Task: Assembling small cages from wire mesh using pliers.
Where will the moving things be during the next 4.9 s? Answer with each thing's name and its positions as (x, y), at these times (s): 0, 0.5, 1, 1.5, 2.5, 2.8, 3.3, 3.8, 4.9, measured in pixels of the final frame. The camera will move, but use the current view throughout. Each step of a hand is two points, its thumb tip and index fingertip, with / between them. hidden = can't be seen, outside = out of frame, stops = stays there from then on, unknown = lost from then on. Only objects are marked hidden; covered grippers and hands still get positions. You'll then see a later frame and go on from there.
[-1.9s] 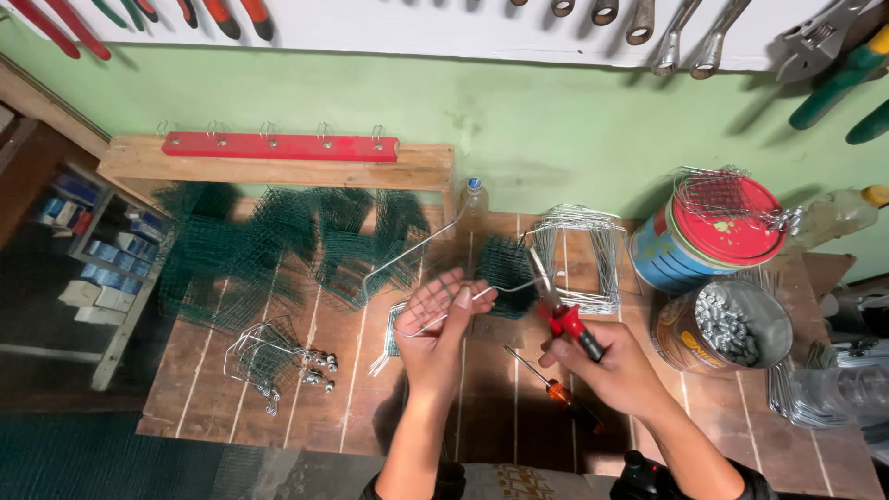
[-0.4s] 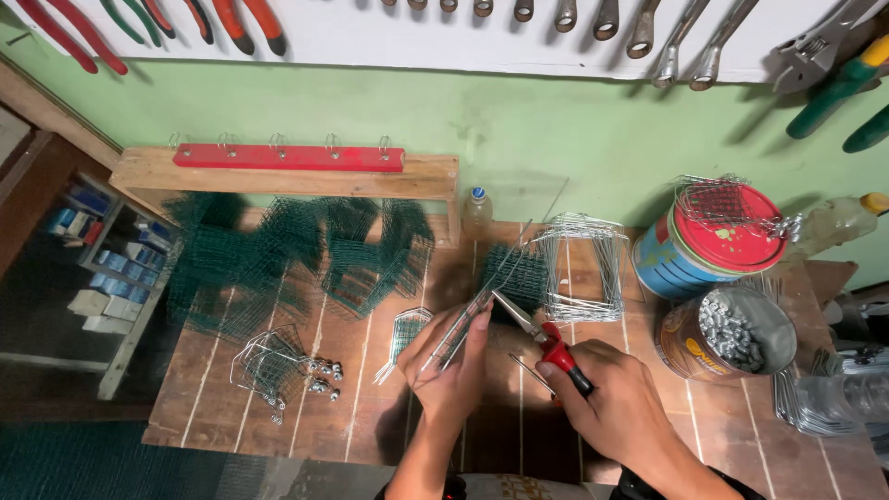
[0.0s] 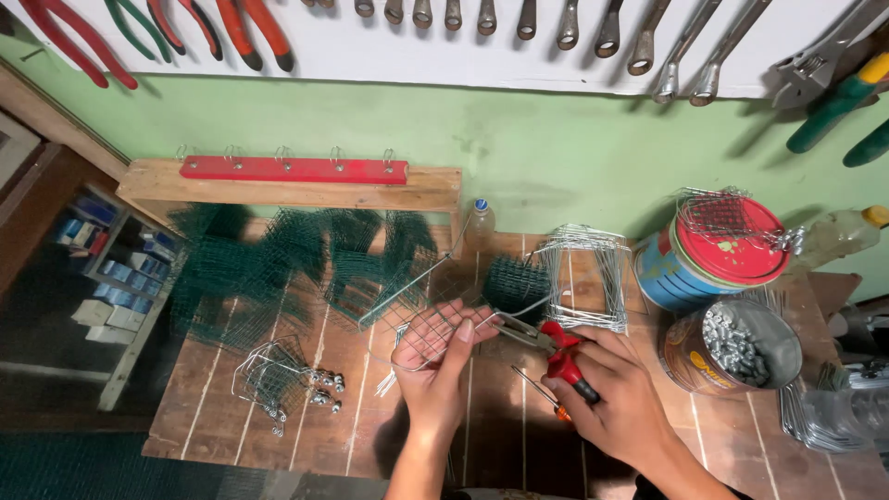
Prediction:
red-handled long-nose pliers: (554, 349) (563, 348) (557, 357) (565, 360) (564, 355) (572, 349) (581, 352) (582, 356) (580, 362)
bent wire frame with mesh panel: (431, 322) (465, 324) (466, 319) (468, 312) (468, 310) (465, 312) (463, 314) (460, 312) (448, 333)
left hand: (467, 328)/(461, 304) (475, 350)/(482, 318) (476, 352)/(486, 320) (482, 344)/(485, 312) (483, 346)/(485, 309) (481, 349)/(484, 312) (476, 345)/(479, 312) (480, 348)/(480, 311) (481, 347)/(470, 319)
right hand: (548, 386)/(562, 372) (556, 380)/(567, 360) (537, 386)/(562, 373) (543, 371)/(560, 366) (545, 380)/(573, 372) (564, 370)/(593, 364) (575, 369)/(602, 363) (573, 381)/(605, 364) (570, 388)/(586, 381)

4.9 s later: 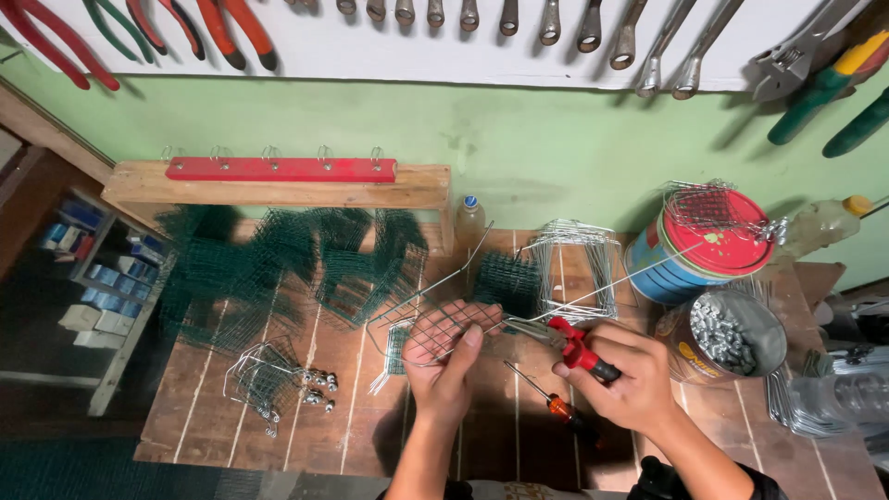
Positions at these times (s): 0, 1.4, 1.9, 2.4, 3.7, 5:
red-handled long-nose pliers: (569, 343) (574, 346) (576, 346) (578, 351) (577, 358) (569, 362)
bent wire frame with mesh panel: (439, 319) (442, 317) (446, 318) (454, 318) (451, 325) (458, 344)
left hand: (472, 331)/(460, 305) (481, 328)/(477, 313) (481, 328)/(477, 309) (488, 330)/(481, 310) (483, 342)/(462, 301) (485, 340)/(479, 319)
right hand: (560, 368)/(576, 360) (563, 372)/(588, 361) (568, 375)/(590, 361) (572, 378)/(594, 366) (572, 390)/(600, 375) (568, 389)/(585, 386)

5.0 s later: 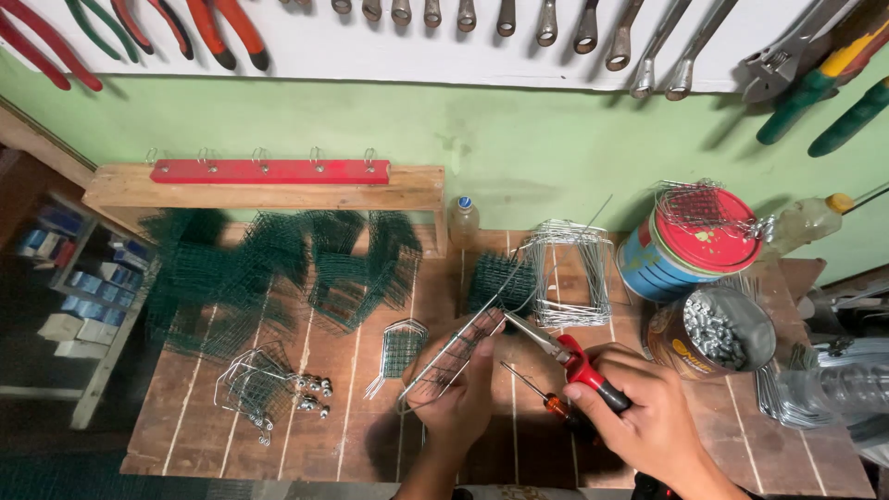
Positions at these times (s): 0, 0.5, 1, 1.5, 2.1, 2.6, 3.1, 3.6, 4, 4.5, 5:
red-handled long-nose pliers: (572, 362) (572, 359) (569, 359) (560, 359) (585, 319) (583, 295) (576, 294) (585, 294) (575, 293) (577, 302) (568, 305)
bent wire frame with mesh panel: (461, 347) (434, 329) (434, 335) (452, 346) (488, 319) (509, 312) (505, 320) (507, 333) (503, 351) (504, 357) (499, 358)
left hand: (488, 342)/(483, 321) (469, 334)/(449, 307) (472, 336)/(460, 320) (480, 343)/(473, 331) (449, 329)/(435, 289) (491, 326)/(417, 281) (458, 334)/(454, 318) (459, 372)/(475, 347) (462, 392)/(484, 361) (477, 416)/(493, 366) (488, 416)/(504, 374)
right hand: (572, 390)/(589, 386) (564, 394)/(585, 382) (564, 392)/(587, 389) (561, 388)/(572, 390) (583, 352)/(590, 335) (562, 332)/(565, 328) (557, 331)/(565, 325) (560, 328)/(568, 320) (553, 324)/(563, 316) (551, 326)/(561, 323) (537, 323)/(573, 349)

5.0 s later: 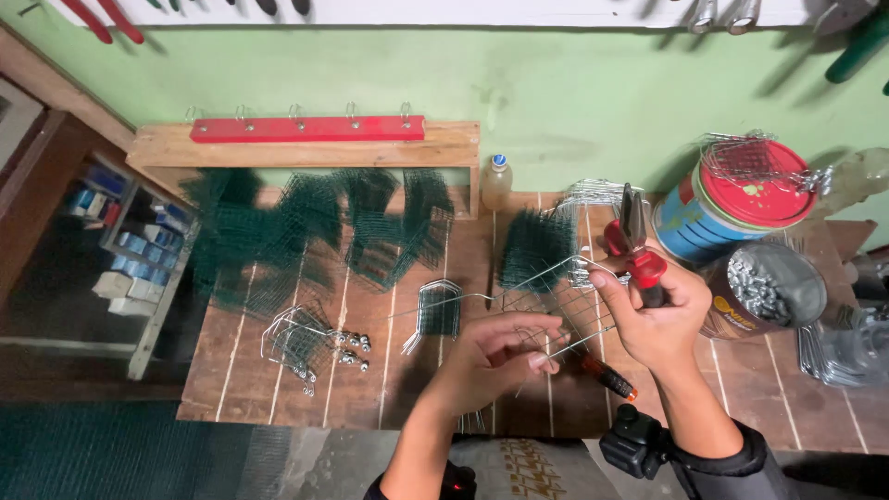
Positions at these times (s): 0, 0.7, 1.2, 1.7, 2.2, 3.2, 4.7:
red-handled long-nose pliers: (636, 250) (600, 320) (605, 324) (622, 331) stops
bent wire frame with mesh panel: (553, 308) (498, 274) (470, 241) (539, 235) (539, 240) (539, 249) (525, 250)
left hand: (540, 365)/(558, 324) (505, 319)/(502, 281) (490, 290)/(474, 245) (535, 296)/(527, 244) (558, 307)/(559, 251) (513, 270)/(517, 252) (513, 263)/(502, 231)
right hand: (595, 273)/(633, 299) (602, 331)/(612, 326) (613, 352)/(618, 338) (590, 307)/(591, 306) (565, 271)/(566, 264) (584, 271)/(573, 266) (580, 284)/(566, 287)

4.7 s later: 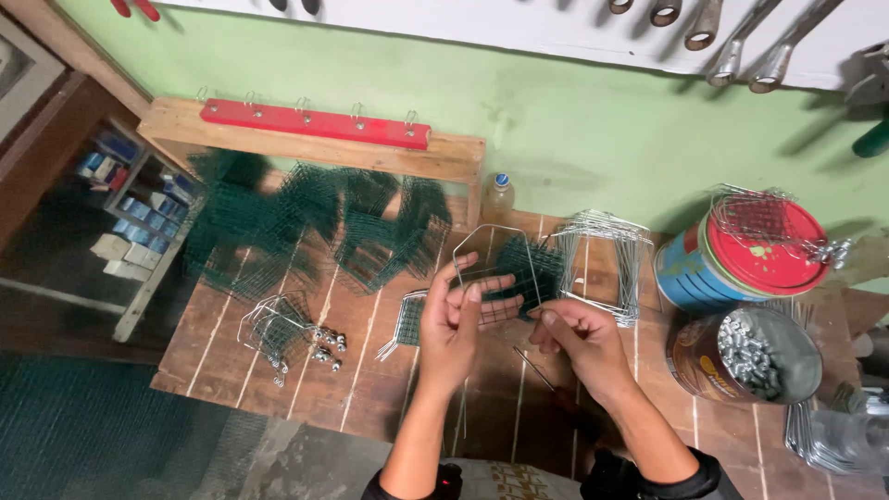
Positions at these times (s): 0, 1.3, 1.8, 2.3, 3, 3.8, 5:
bent wire frame with mesh panel: (495, 275) (510, 280) (518, 291) (520, 297) (522, 301) (524, 301) (531, 305)
left hand: (476, 288)/(471, 254) (491, 294)/(509, 263) (502, 304)/(518, 275) (508, 310)/(524, 283) (507, 312)/(524, 284) (495, 294)/(533, 282) (505, 302)/(537, 287)
right hand: (547, 315)/(534, 316) (562, 304)/(565, 293) (573, 315)/(563, 313) (568, 318)/(567, 321) (564, 321)/(570, 320) (574, 318)/(571, 318) (575, 307)/(582, 304)

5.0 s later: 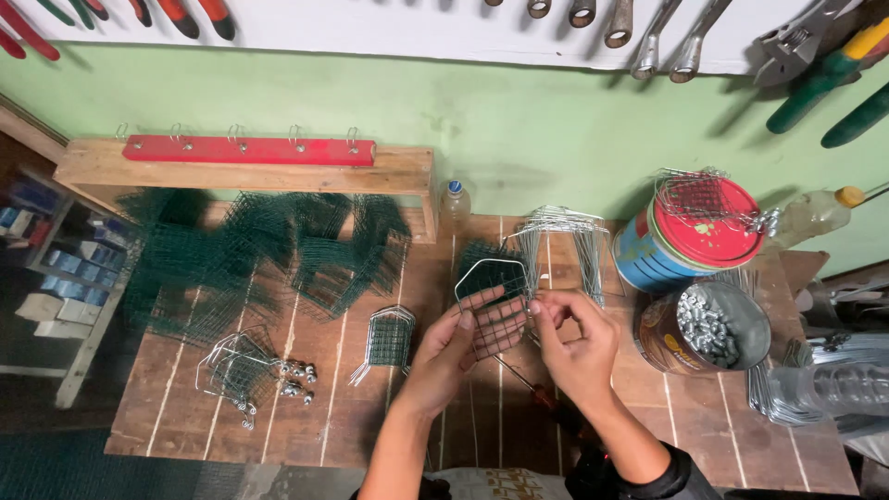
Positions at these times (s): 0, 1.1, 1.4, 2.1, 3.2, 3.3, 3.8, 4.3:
bent wire frame with mesh panel: (495, 308) (495, 321) (499, 323) (501, 326) (498, 333) (498, 331) (519, 295) (508, 298)
left hand: (468, 309)/(499, 290) (477, 326)/(504, 307) (481, 333)/(509, 310) (486, 335)/(506, 303) (479, 337)/(500, 315) (478, 336)/(499, 315) (480, 352)/(479, 317) (471, 339)/(465, 328)
right hand: (537, 304)/(544, 301) (537, 310)/(539, 311) (536, 307)/(539, 311) (538, 305)/(540, 298) (526, 317)/(527, 319) (527, 314)/(528, 316) (556, 293)/(553, 293) (549, 299)/(541, 304)

